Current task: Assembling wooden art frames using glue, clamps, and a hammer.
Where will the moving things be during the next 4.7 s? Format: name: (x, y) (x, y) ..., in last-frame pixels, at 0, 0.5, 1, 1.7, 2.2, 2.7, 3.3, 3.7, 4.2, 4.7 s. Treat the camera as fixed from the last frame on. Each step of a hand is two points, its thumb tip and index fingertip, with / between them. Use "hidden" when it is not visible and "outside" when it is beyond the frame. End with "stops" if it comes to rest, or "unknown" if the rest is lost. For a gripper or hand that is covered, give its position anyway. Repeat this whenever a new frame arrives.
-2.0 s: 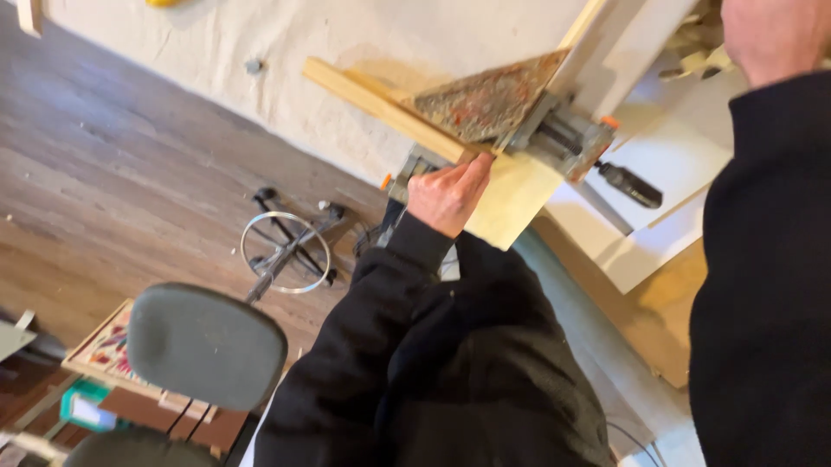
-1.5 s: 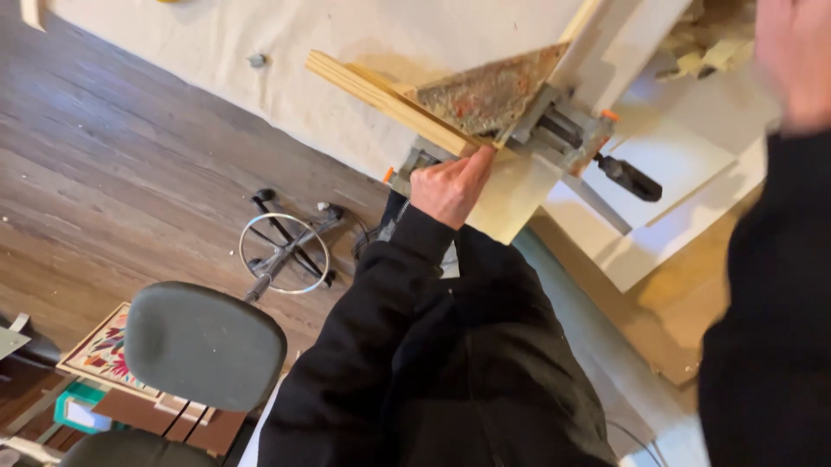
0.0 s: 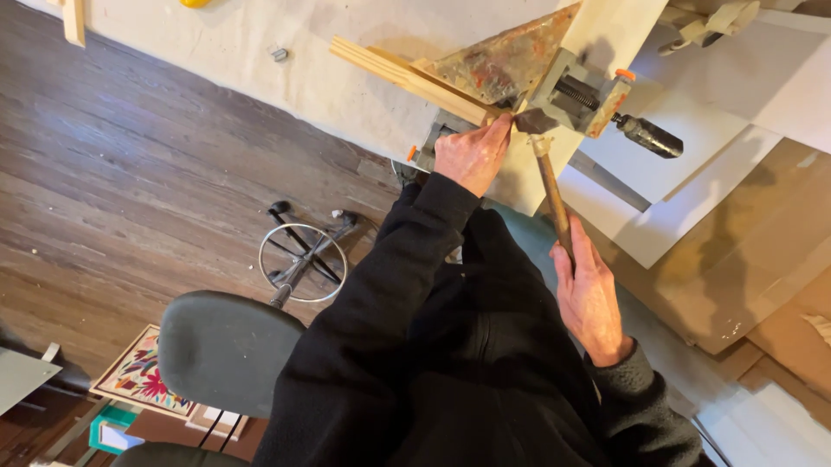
wooden-handled hammer: (551, 184) (553, 184) (585, 191) (561, 201) (597, 194) (574, 217) (570, 177) (591, 144) (568, 160) (529, 156)
left hand: (508, 133)/(510, 119) (508, 131)/(509, 121) (514, 130)/(513, 112) (487, 181)/(486, 173) (344, 213)/(329, 201) (460, 134)/(461, 54) (481, 141)/(508, 63) unknown
right hand: (559, 252)/(573, 214) (561, 251)/(576, 216) (584, 265)/(588, 228) (565, 277)/(565, 238) (584, 273)/(589, 239) (568, 284)/(574, 262) (558, 257)/(572, 233) (570, 237)/(577, 213) (550, 244)/(564, 218) (540, 235)/(553, 213)

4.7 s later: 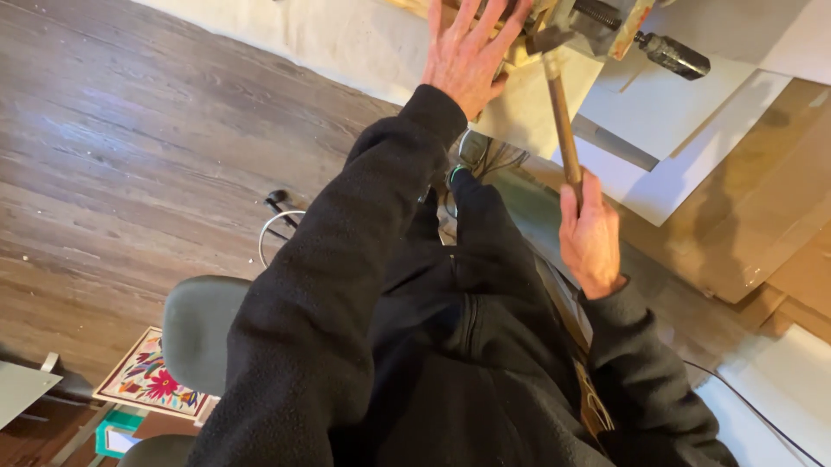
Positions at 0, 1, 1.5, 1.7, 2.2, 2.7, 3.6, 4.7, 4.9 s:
wooden-handled hammer: (560, 110) (664, 91) hidden hidden hidden hidden hidden hidden hidden
metal corner clamp: (571, 13) (571, 13) (571, 13) (571, 13) (531, 61) (529, 63) (518, 81) (515, 96) (515, 96)
left hand: (503, 73)/outside (510, 84)/(537, 5) (495, 102)/(509, 54) (500, 136)/(508, 109) (453, 173)/(434, 188) (439, 178)/(415, 198) (392, 202)/(417, 222) (479, 105)/(406, 50) (468, 85)/(445, 9)
right hand: (574, 191)/(586, 167) (638, 183)/(638, 162) outside outside (607, 99)/(624, 101) (613, 73)/(634, 71) (641, 100)/(639, 90) (666, 89)/(696, 50) (685, 86)/(712, 53)

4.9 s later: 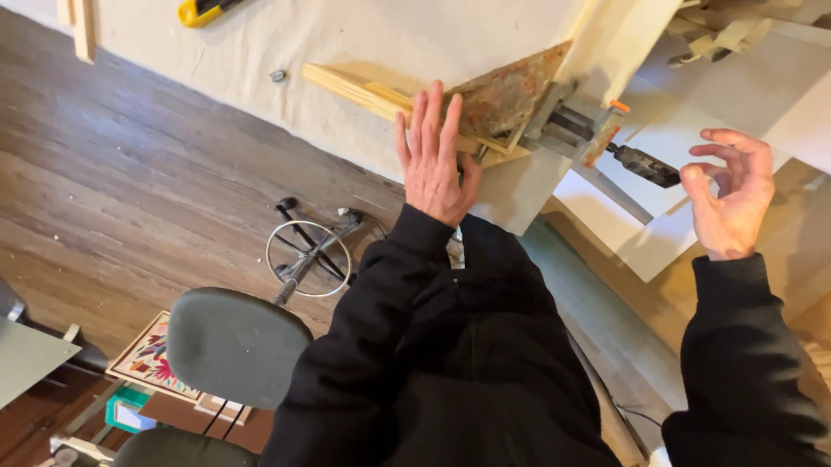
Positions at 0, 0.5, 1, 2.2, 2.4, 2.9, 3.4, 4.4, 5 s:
paint-stained triangular board: (509, 95) (510, 81) (470, 29) stops
L-shaped wooden frame corner: (470, 145) (470, 145) (502, 157) outside hidden hidden hidden (108, 14) outside
left hand: (470, 152)/(450, 92) (489, 132)/(472, 50) (477, 162)/(472, 92) outside outside outside outside (125, 120)/(96, 106) (173, 78)/(154, 66)
right hand: (688, 173)/(718, 146) (637, 106)/(656, 97) (552, 59)/(581, 48) outside outside unknown

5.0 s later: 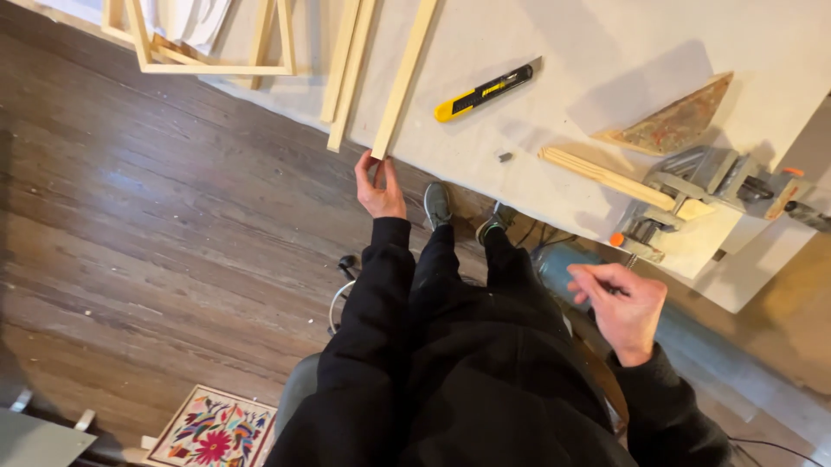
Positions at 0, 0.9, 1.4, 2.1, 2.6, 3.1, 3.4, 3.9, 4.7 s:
yellow and black utility knife: (486, 92) (538, 120) (739, 286) (723, 256) (721, 259) (708, 262) (719, 271) (734, 272) (796, 288)
L-shaped wooden frame corner: (403, 84) (440, 25) stops
left hand: (390, 161)/(375, 152) (550, 150)/(550, 115) (715, 270)/(736, 226) (659, 217)/(688, 194) (662, 216)/(692, 193) (665, 217)/(693, 194) (660, 219)/(692, 196) (657, 220)/(687, 200) (702, 263)/(712, 230)
right hand: (582, 273)/(579, 268) (683, 333)/(676, 329) (715, 274)/(749, 246) (705, 250)/(721, 228) (708, 250)/(718, 229) (716, 250)/(716, 231) (705, 254)/(714, 236) (710, 257)/(723, 239) (760, 277)/(758, 265)

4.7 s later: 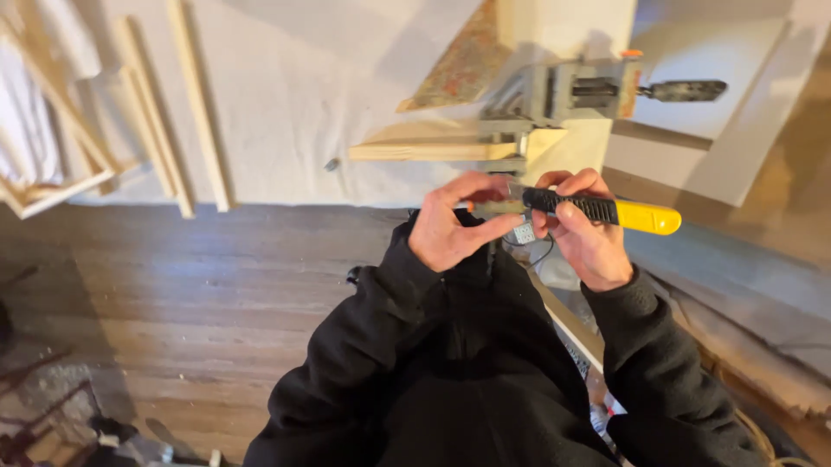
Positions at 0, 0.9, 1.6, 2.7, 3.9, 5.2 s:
yellow and black utility knife: (597, 210) (223, 246) (184, 164) (57, 162) stops
long wooden strip: (156, 117) (156, 117) (182, 139) (127, 235) (99, 245) (86, 257)
short wooden strip: (148, 132) (148, 132) (148, 132) (152, 142) (100, 213) (97, 193)
left hand: (508, 218)/(501, 180) (201, 292)/(224, 303) (200, 202)/(184, 194) (158, 293)/(112, 279) (107, 276)/(12, 260) (81, 241)/outside
right hand: (564, 210)/(566, 195) (295, 212)/(299, 215) (274, 161)/(234, 147) (166, 186)/(139, 192) (42, 250)/(44, 218) (22, 200)/(32, 175)

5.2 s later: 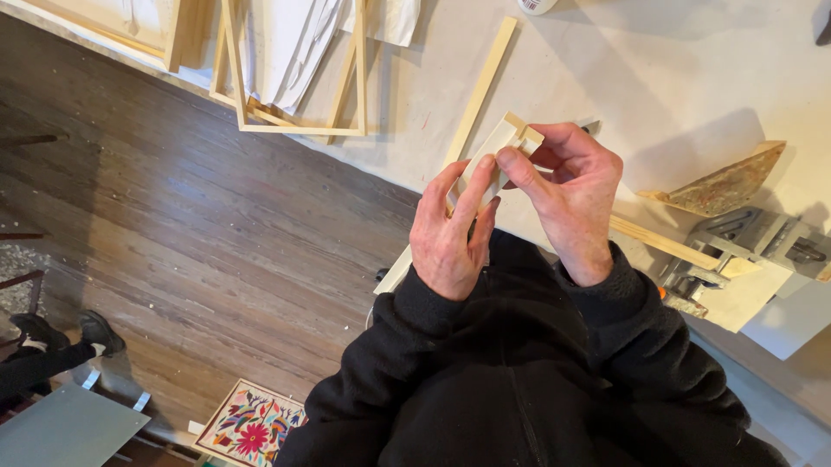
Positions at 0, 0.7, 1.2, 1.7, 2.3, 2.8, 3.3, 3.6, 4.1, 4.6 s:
long wooden strip: (448, 208) (451, 205) (451, 205) (452, 206) (441, 213) (437, 214) (439, 216) (425, 231) (435, 278) (465, 265)
short wooden strip: (506, 162) (509, 161) (509, 162) (516, 169) (522, 204) (515, 190) (514, 186) (478, 197) (494, 230) (545, 229)
white glue bottle: (538, 5) (538, 5) (538, 5) (538, 5) (538, 5) (538, 5) (538, 5) (538, 5) outside outside
left hand: (492, 201)/(486, 158) (494, 200)/(487, 156) (495, 198)/(488, 156) (492, 204)/(488, 163) (507, 225)/(508, 186) (498, 206)/(495, 182) (496, 204)/(493, 179) (486, 203)/(482, 174) (490, 245)/(486, 218) (533, 248)/(537, 215)
right hand: (506, 152)/(516, 132) (509, 151)/(520, 130) (508, 152)/(520, 129) (511, 175)/(516, 123) (529, 216)/(519, 157) (515, 189)/(524, 168) (511, 187)/(525, 154) (556, 175)/(567, 163) outside outside

